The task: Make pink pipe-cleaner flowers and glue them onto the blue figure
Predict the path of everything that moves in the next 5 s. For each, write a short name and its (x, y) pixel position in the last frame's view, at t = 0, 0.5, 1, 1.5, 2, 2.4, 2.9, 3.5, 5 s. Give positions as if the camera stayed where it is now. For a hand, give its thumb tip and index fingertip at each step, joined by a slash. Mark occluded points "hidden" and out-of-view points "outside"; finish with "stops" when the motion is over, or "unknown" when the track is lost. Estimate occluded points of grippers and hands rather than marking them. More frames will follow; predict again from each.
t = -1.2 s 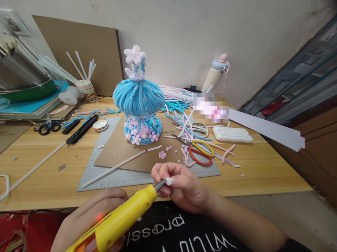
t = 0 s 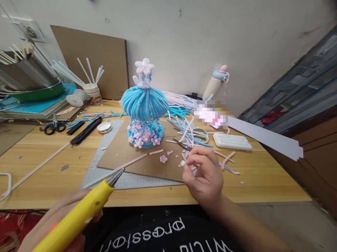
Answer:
small white pearl bead: (183, 163) (175, 156) (182, 152) (177, 163) (176, 164) (174, 170) (173, 171) (174, 173) (169, 155)
small pink pipe-cleaner flower: (163, 159) (163, 159) (163, 159) (163, 159) (163, 159) (163, 159) (163, 159) (163, 159) (166, 153)
right hand: (186, 165)/(187, 166) (180, 157)/(180, 158) (185, 152)/(187, 155) (179, 162)/(180, 164) (178, 164)/(180, 167) (176, 169)/(178, 172) (175, 171)/(178, 174) (175, 172)/(178, 175) (172, 157)/(172, 159)

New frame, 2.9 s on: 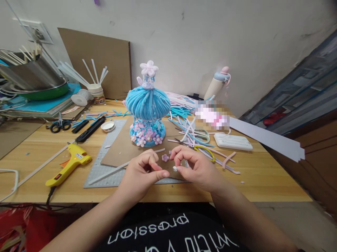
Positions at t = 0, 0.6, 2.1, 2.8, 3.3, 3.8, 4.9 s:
small white pearl bead: (175, 168) (176, 170) (171, 153) (170, 152) (170, 152) (168, 151) (167, 149)
small pink pipe-cleaner flower: (165, 157) (165, 157) (168, 151) (169, 151) (169, 151) (168, 150) (167, 148)
left hand: (171, 170)/(160, 175) (165, 165)/(157, 171) (169, 151)/(165, 156) (168, 154)/(167, 157) (169, 154)/(167, 159) (168, 152)/(165, 157) (167, 150)/(164, 157)
right hand: (177, 168)/(179, 171) (177, 169)/(180, 172) (173, 155)/(174, 157) (174, 154)/(173, 155) (174, 154)/(173, 155) (172, 153)/(171, 153) (170, 148)/(166, 147)

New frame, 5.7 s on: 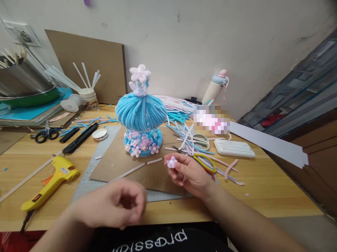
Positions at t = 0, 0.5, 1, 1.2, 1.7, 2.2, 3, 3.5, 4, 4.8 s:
small white pearl bead: (172, 162) (168, 180) (165, 176) (165, 175) (165, 175) hidden hidden hidden hidden hidden
small pink pipe-cleaner flower: (172, 162) (169, 180) (166, 178) (165, 177) (165, 176) (163, 171) (163, 171) (165, 168) (163, 158) (178, 146)
left hand: (141, 214)/(133, 217) (170, 181)/(165, 174) (172, 180)/(170, 184) (172, 180)/(170, 182) (172, 179)/(171, 180) (169, 173)/(168, 172) (168, 172)/(166, 174) (170, 169)/(167, 172) (167, 156)/(162, 161) (173, 170)/(175, 171)
right hand: (173, 165)/(166, 158) (170, 186)/(161, 176) (169, 182)/(163, 172) (169, 178)/(168, 177) (169, 175)/(170, 177) (168, 174)/(169, 179) (168, 174)/(171, 183) (169, 171)/(172, 177) (172, 154)/(173, 160) (180, 147)/(180, 152)

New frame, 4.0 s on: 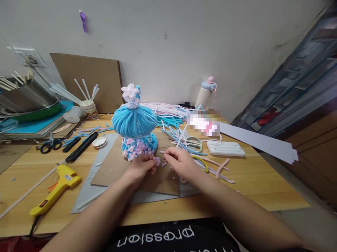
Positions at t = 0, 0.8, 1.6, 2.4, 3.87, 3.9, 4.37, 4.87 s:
yellow hot glue gun: (60, 188) (60, 188) (60, 188) (60, 188) (60, 188) (60, 188) (60, 188) (65, 184)
small pink pipe-cleaner flower: (157, 161) (170, 150) (164, 162) (158, 168) (162, 165) (160, 167) (151, 190) (174, 163)
left hand: (161, 159)/(157, 164) (165, 171)/(168, 172) (151, 208)/(157, 200) (162, 167)/(158, 170) (105, 164)/(116, 160) (105, 166)/(117, 161) (116, 181)/(130, 171) unknown
right hand: (165, 157)/(166, 163) (172, 150)/(172, 155) (167, 161)/(167, 166) (162, 169)/(164, 175) (162, 164)/(163, 165) (161, 168)/(162, 169) (151, 191)/(153, 189) (178, 161)/(179, 164)

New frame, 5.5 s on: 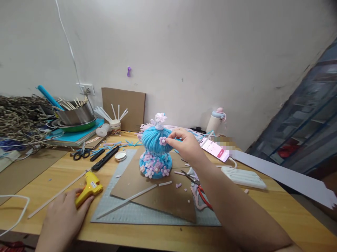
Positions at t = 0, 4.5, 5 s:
small pink pipe-cleaner flower: (163, 141) (183, 191) (185, 186)
right hand: (165, 139)/(168, 143) (180, 194)/(175, 196) (183, 187)/(182, 194)

